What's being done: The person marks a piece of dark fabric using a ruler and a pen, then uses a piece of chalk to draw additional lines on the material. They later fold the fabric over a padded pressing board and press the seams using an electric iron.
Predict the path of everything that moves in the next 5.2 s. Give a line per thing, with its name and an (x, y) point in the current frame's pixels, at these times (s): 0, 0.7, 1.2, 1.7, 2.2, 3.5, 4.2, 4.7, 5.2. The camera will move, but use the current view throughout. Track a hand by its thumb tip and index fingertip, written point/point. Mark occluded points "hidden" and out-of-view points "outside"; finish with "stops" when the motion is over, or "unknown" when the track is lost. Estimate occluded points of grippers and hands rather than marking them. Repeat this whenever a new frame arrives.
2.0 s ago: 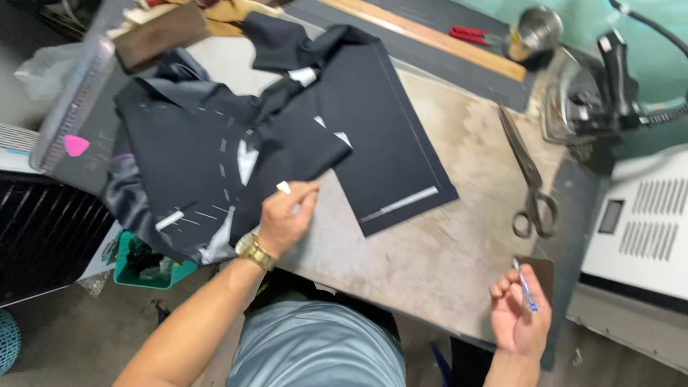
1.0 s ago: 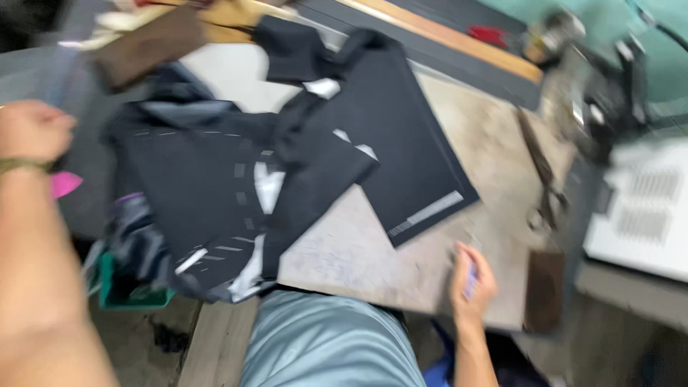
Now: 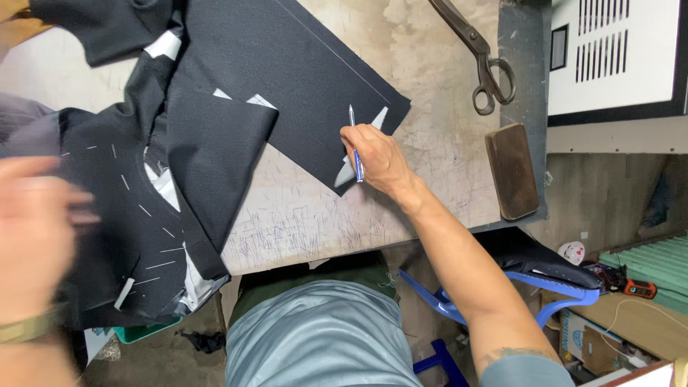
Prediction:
blue and white pen: (355, 145) (372, 198) (352, 234) (363, 229) (383, 232) (363, 222) stops
clear plastic ruler: (27, 138) (362, 39) stops
dark fabric jacket with white interfacing: (210, 134) (231, 110) (227, 117) (228, 126) (236, 129) stops
left hand: (103, 179)/(107, 160) (336, 136)/(339, 132) (304, 172)/(294, 165) (320, 192)/(314, 191) (330, 213)/(341, 202) (330, 211)/(336, 201) stops
right hand: (346, 139)/(343, 138) (355, 188)/(366, 182) (342, 217)/(342, 225) (349, 211)/(350, 213) (374, 214)/(373, 210) (350, 202)/(345, 207) stops

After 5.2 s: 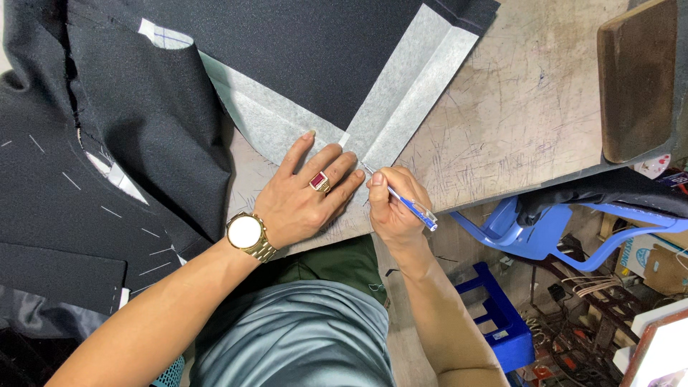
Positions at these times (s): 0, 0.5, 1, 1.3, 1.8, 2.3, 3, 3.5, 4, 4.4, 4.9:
blue and white pen: (401, 199) (401, 199) (400, 199) (401, 199) (379, 201) (387, 201) (390, 205) (425, 203) (449, 178) (450, 154) (445, 152)
clear plastic ruler: outside outside outside outside outside outside (371, 170) (362, 169) (372, 169) (381, 160) (388, 158)
left hand: (352, 188)/(361, 173) (352, 188)/(360, 174) (352, 189)/(360, 174) (352, 189)/(361, 174) (341, 187)/(357, 167) outside (362, 150)/(375, 145) (327, 189)/(361, 166) (326, 198)/(361, 169) (326, 197)/(359, 165) (325, 198)/(358, 172)
right hand: (379, 172)/(373, 179) (379, 172)/(373, 179) (379, 171)/(373, 179) (379, 173)/(374, 179) (365, 182)/(371, 180) (364, 184)/(380, 178) (375, 189)/(387, 187) (422, 182)/(423, 184) (445, 159)/(449, 159) (432, 141)/(445, 138) (435, 138)/(443, 137)

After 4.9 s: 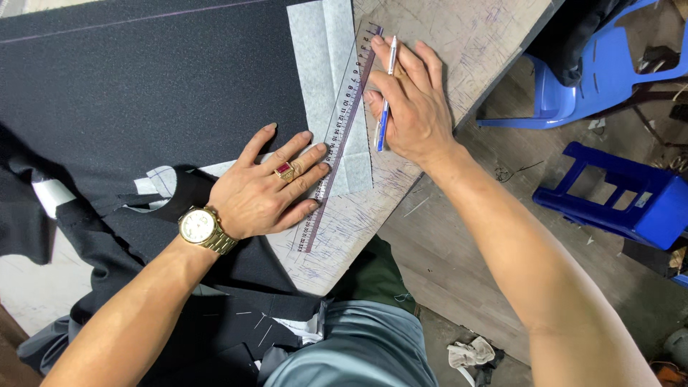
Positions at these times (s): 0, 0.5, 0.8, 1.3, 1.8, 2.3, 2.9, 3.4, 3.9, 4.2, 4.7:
right hand: (370, 90)/(375, 84) (369, 87)/(381, 77) (379, 82)/(383, 80) (388, 81)/(384, 84) (377, 86)/(385, 83) (383, 85)/(386, 81) (382, 83)/(384, 80) stops

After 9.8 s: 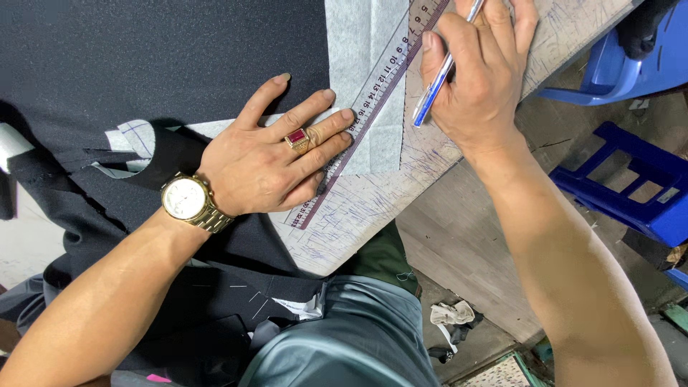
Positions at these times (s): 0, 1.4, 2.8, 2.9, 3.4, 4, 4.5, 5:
blue and white pen: (447, 62) (456, 46) (460, 42) (462, 41) (454, 47) stops
clear plastic ruler: (369, 103) (381, 85) (387, 78) (388, 77) (384, 82) (375, 98) (371, 104) (363, 107)
left hand: (327, 172)/(351, 135) (330, 168)/(354, 133) (334, 167)/(355, 132) (334, 166)/(355, 132) (333, 167)/(355, 132) (333, 174)/(353, 135) (345, 151)/(343, 141) (353, 142)/(366, 111)
right hand: (433, 33)/(440, 29) (439, 31)/(438, 33) (444, 24)/(443, 34) (444, 24)/(443, 33) (434, 28)/(437, 34) (437, 35)/(441, 33) (436, 33)/(439, 35) (450, 37)/(438, 23)

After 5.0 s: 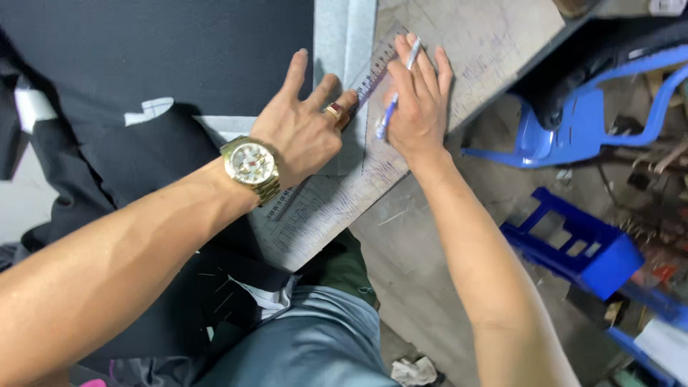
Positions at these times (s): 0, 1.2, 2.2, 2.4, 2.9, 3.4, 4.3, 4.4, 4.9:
blue and white pen: (399, 89) (382, 167) (365, 186) (334, 212) (380, 158) (408, 118) (460, 14) outside outside
clear plastic ruler: (335, 123) (337, 114) (338, 113) (338, 112) (337, 116) (337, 119) (335, 120) (335, 121) (321, 126)
left hand: (326, 148)/(338, 128) (325, 150)/(332, 139) (324, 152)/(328, 140) (326, 147)/(332, 137) (323, 152)/(330, 140) (322, 152)/(328, 139) (315, 151)/(340, 122) (318, 149)/(343, 119) (316, 122)/(319, 120)
right hand: (396, 79)/(389, 72) (352, 151)/(350, 151) (332, 176)/(331, 181) (315, 197)/(317, 196) (347, 149)/(350, 169) (372, 112)/(365, 135) (437, 31)/(459, 28) (391, 84)/(414, 38) (339, 144)/(355, 83)

